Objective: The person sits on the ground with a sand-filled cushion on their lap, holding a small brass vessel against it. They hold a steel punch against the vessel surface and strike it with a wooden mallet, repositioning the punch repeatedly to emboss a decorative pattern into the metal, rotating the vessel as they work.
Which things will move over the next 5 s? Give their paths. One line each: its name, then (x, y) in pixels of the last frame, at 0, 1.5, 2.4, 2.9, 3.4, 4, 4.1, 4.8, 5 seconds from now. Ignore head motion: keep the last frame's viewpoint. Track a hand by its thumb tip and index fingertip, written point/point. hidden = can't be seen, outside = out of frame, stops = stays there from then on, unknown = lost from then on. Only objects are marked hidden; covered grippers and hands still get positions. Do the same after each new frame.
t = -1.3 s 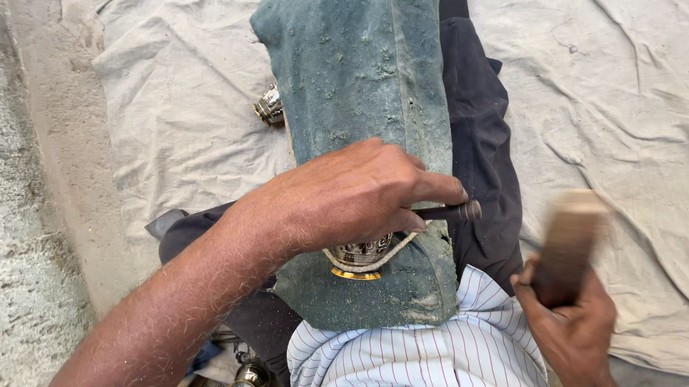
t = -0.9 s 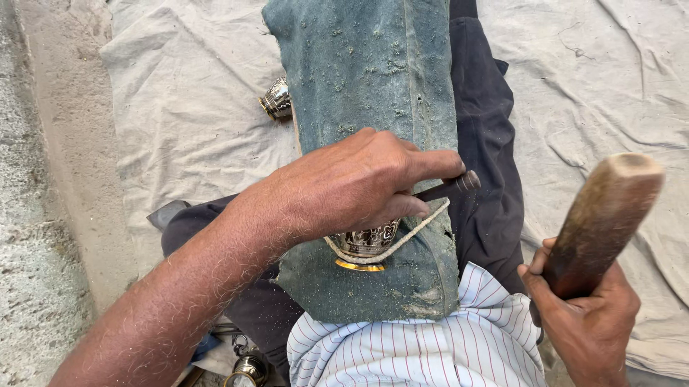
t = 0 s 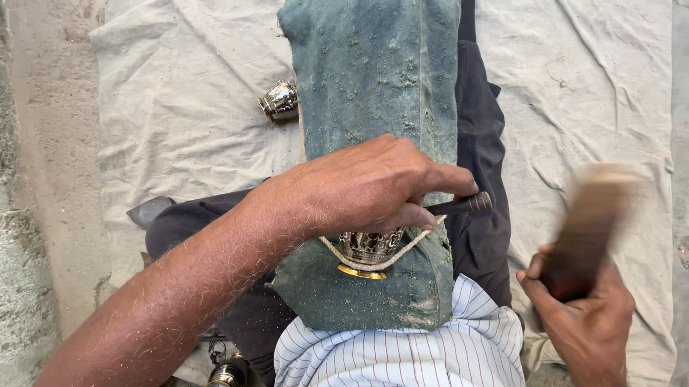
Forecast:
wooden mallet: (587, 236) (512, 241) (543, 255) (513, 252) (510, 262) (504, 274) (531, 272) (567, 276) (527, 274)
steel punch: (450, 206) (449, 199) (445, 207) (441, 213) (440, 219) (437, 223) stops
left hand: (433, 232)/(480, 185) (427, 201)/(459, 176) (427, 217)/(463, 190) (423, 232)/(466, 199) (423, 235)/(468, 207) (419, 239)/(461, 209) (418, 238)/(465, 209) (425, 243)/(465, 213) (418, 242)/(457, 214)
right hand: (529, 272)/(551, 249) (485, 287)/(503, 259) (487, 292)/(498, 280) (482, 301)/(500, 291) (492, 307)/(506, 288) (488, 316)/(504, 294) (491, 310)/(505, 292) (489, 301)/(502, 290) (487, 295)/(498, 286)

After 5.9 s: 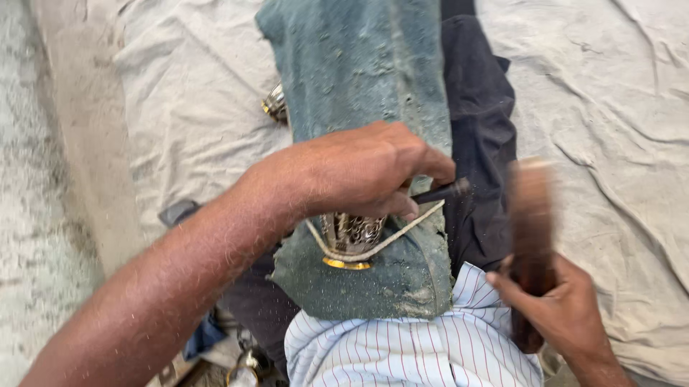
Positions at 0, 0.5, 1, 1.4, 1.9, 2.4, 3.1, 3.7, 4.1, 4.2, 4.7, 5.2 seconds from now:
wooden mallet: (531, 247) (523, 241) (526, 235) (619, 221) (557, 180) (612, 134) (566, 124) (560, 116) (540, 122) (524, 66) (682, 134) (552, 207)
steel punch: (433, 195) (434, 207) (435, 200) (405, 166) (420, 196) (396, 187) (385, 183) (358, 190) (368, 195) (365, 195) (407, 191) (421, 201)
left hand: (421, 215)/(457, 181) (405, 224)/(444, 196) (422, 219)/(459, 192) (398, 198)/(406, 153) (406, 213)/(419, 185) (398, 216)/(400, 173) (397, 207)/(388, 169) (380, 210)/(358, 174) (386, 209)/(369, 191) (382, 208)/(366, 186) (406, 213)/(414, 168) (412, 213)/(422, 190)
right hand: (494, 278)/(509, 269) (508, 279)/(525, 264) (506, 279)/(519, 259) (537, 259)/(564, 238) (578, 223)/(585, 195) (602, 210)/(597, 176) outside/(672, 121) outside/(674, 128) outside/(666, 101) outside/(663, 87) (577, 197)/(609, 157) (551, 271)/(575, 247)

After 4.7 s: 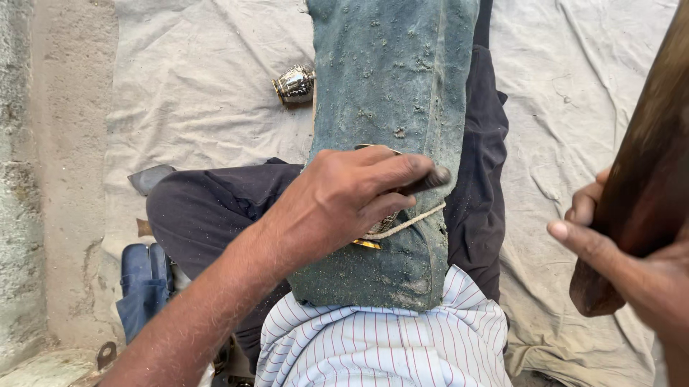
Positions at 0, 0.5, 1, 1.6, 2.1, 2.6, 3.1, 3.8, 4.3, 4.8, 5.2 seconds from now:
wooden mallet: (646, 177) (526, 230) (530, 249) (636, 181) (540, 225) (640, 254) (557, 206) (643, 193) (562, 237) (579, 231) (583, 239)
steel punch: (419, 186) (427, 199) (427, 197) (410, 184) (417, 194) (403, 182) (412, 192) (424, 192) (420, 198) (427, 201) (430, 203)
left hand: (413, 207)/(429, 165) (416, 210)/(429, 189) (413, 211)/(437, 191) (406, 208)/(416, 166) (414, 215)/(430, 168) (404, 208)/(406, 164) (408, 212)/(416, 171) (415, 218)/(430, 172) (418, 219)/(436, 174) (418, 223)/(440, 184) (419, 224)/(445, 185)
right hand: (555, 220)/(584, 189) (518, 288)/(540, 268) (487, 290)/(504, 278) (549, 267)/(576, 245) (552, 276)/(561, 256) (555, 272)/(591, 230) (560, 271)/(591, 241) (575, 286)/(607, 258) (565, 297)/(593, 282) (566, 287)/(593, 264) (567, 307)/(598, 286)

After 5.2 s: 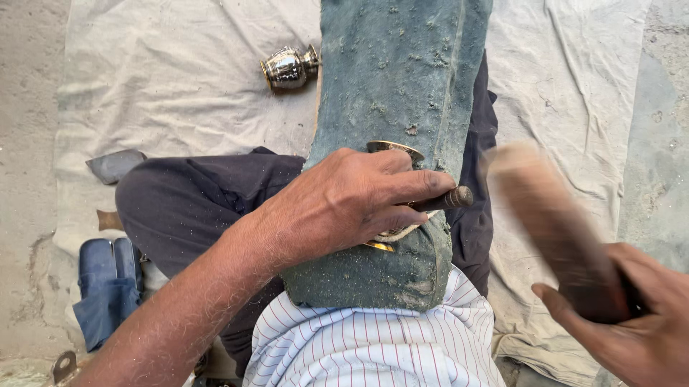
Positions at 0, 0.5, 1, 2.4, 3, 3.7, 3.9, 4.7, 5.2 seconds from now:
wooden mallet: (560, 236) (555, 205) (582, 208) (632, 220) (567, 244) outside (685, 286) outside (673, 313)
steel punch: (434, 202) (420, 183) (433, 190) (436, 194) (445, 197) (462, 214) (465, 216) (463, 224) (458, 228)
left hand: (422, 223)/(450, 184) (420, 207)/(431, 161) (423, 216)/(440, 173) (422, 217)/(445, 176) (435, 222)/(461, 177) (440, 241)/(486, 196) (443, 243)/(497, 200) (437, 249)/(496, 211) (432, 247)/(491, 215)
right hand: (543, 299)/(572, 280) (551, 283)/(580, 262) (590, 254)/(602, 246) (536, 294)/(565, 258) (557, 308)/(582, 279) (590, 325)/(618, 305) (596, 329)/(622, 312) (590, 331)/(610, 329) (580, 334)/(605, 325)

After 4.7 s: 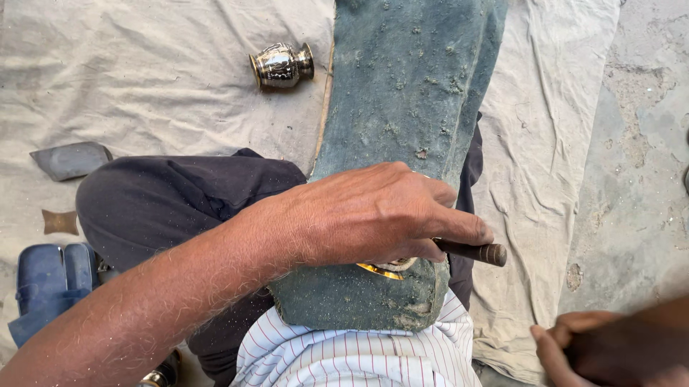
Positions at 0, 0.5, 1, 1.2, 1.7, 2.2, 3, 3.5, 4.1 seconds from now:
wooden mallet: (641, 346) (616, 321) (628, 347) (622, 347) (593, 305) (576, 217) (582, 210) (614, 267) (561, 269)
steel punch: (463, 249) (456, 252) (457, 254) (459, 253) (452, 237) (421, 216) (428, 216) (449, 212) (461, 224)
left hand: (436, 272)/(496, 240) (430, 269)/(489, 242) (427, 270)/(488, 244) (429, 271)/(490, 246) (437, 260)/(474, 218) (414, 243)/(433, 198) (423, 235)/(443, 197) (433, 235)/(464, 196) (444, 245)/(486, 207)
right hand: (545, 335)/(563, 334) (538, 338)/(559, 331) (542, 331)/(552, 339) (531, 334)/(540, 345) (519, 328)/(537, 315) (562, 274)/(574, 249) (572, 275)/(595, 240) (527, 321)/(553, 285) (538, 314)/(563, 297)

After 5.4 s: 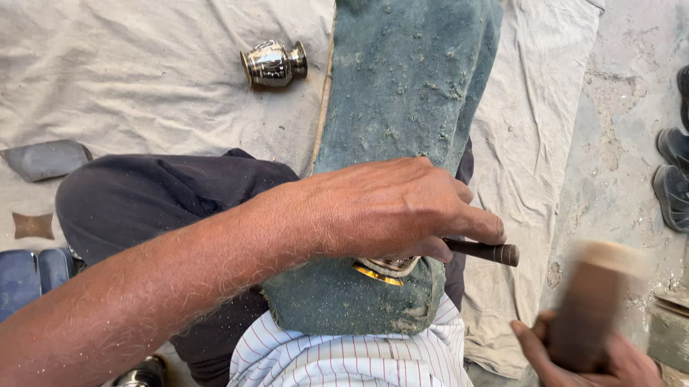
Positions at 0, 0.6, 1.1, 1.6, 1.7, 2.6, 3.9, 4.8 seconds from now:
wooden mallet: (590, 306) (617, 356) (609, 357) (604, 360) (543, 320) (548, 259) (496, 254) (479, 276)
steel punch: (472, 249) (471, 249) (468, 253) (465, 254) (463, 257) (440, 211) (435, 227) (430, 241)
left hand: (445, 270)/(503, 240) (443, 274)/(501, 242) (441, 272)/(493, 247) (438, 272)/(495, 251) (433, 272)/(492, 250) (425, 237)/(453, 197) (417, 247)/(461, 216) (414, 248)/(458, 230)
right hand: (537, 341)/(558, 323) (527, 322)/(552, 327) (519, 336)/(541, 333) (515, 337)/(537, 340) (514, 337)/(539, 338) (485, 303)/(501, 285) (502, 287)/(520, 266) (484, 297)/(505, 284)

